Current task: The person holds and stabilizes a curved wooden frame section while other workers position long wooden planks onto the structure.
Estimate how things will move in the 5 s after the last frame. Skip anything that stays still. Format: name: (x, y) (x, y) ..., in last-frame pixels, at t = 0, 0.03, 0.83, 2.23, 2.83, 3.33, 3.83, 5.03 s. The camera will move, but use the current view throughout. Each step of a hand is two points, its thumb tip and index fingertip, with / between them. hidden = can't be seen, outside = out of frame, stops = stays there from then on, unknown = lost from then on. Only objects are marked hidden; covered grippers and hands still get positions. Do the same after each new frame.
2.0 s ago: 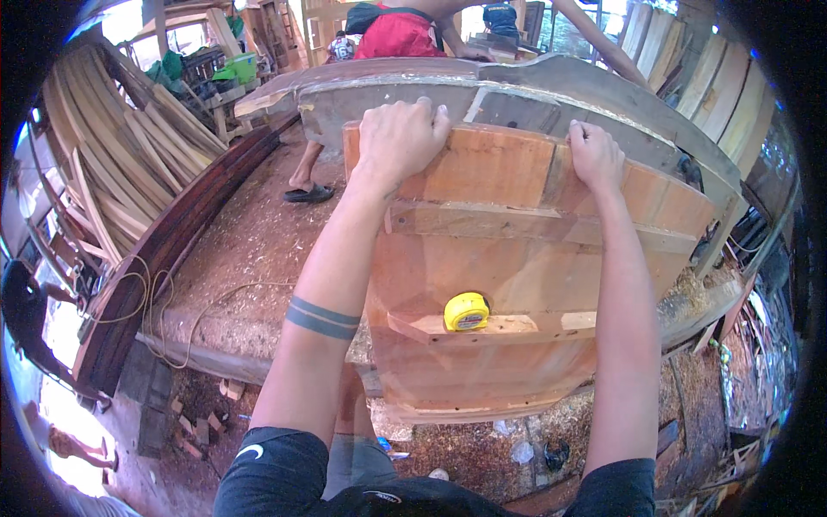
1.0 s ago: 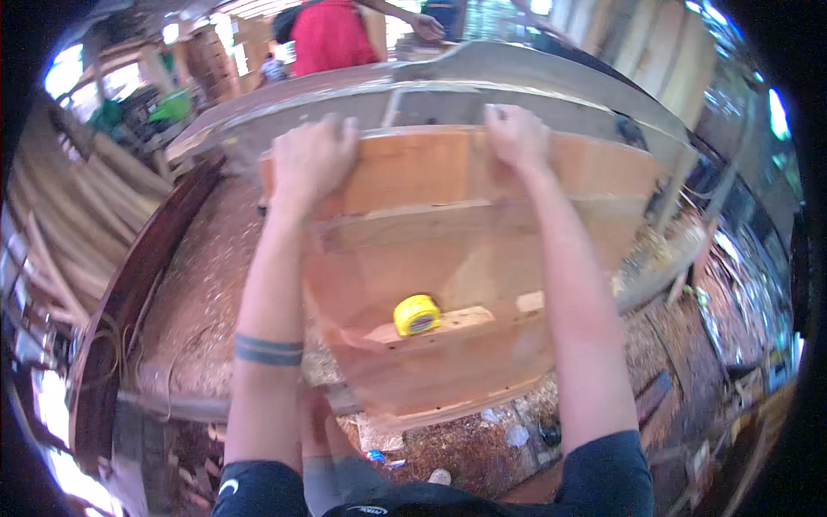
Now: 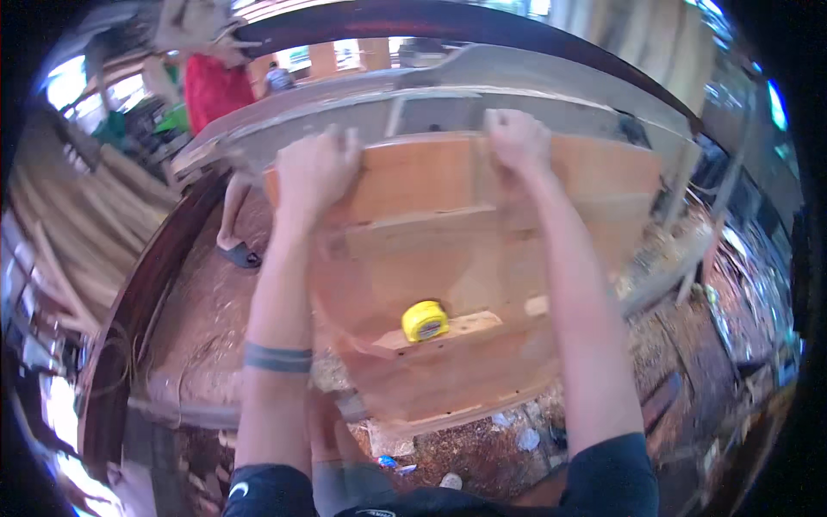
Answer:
curved wooden frame panel: (455, 268) (455, 268) (440, 273) (446, 270) (448, 260) (444, 259) (445, 257) (464, 247)
right hand: (493, 112)/(498, 125) (493, 112)/(498, 124) (502, 105)/(509, 113) (496, 110)/(501, 122) (491, 109)/(497, 126) stops

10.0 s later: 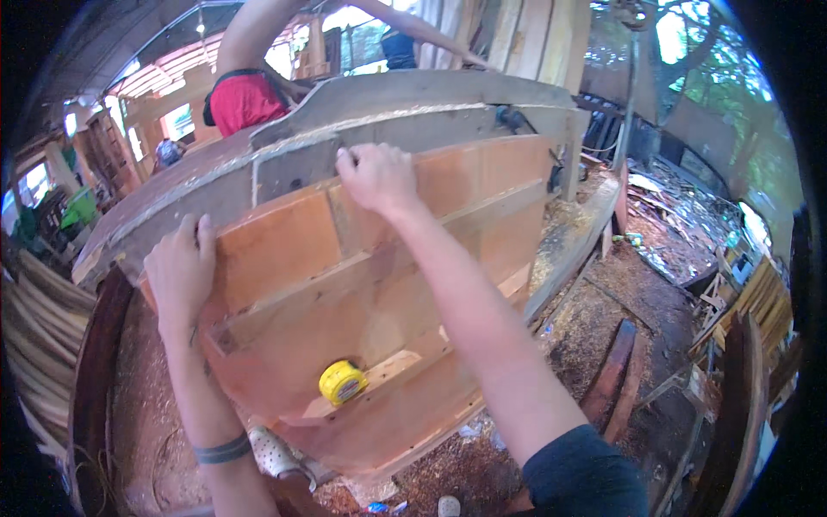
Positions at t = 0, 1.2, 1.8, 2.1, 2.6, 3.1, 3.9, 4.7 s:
curved wooden frame panel: (357, 302) (380, 298) (372, 298) (350, 312) (346, 324) stops
left hand: (203, 218)/(194, 235) (196, 223)/(185, 217) (197, 220)/(183, 218) (207, 217)/(196, 232) (212, 214)/(205, 235) stops

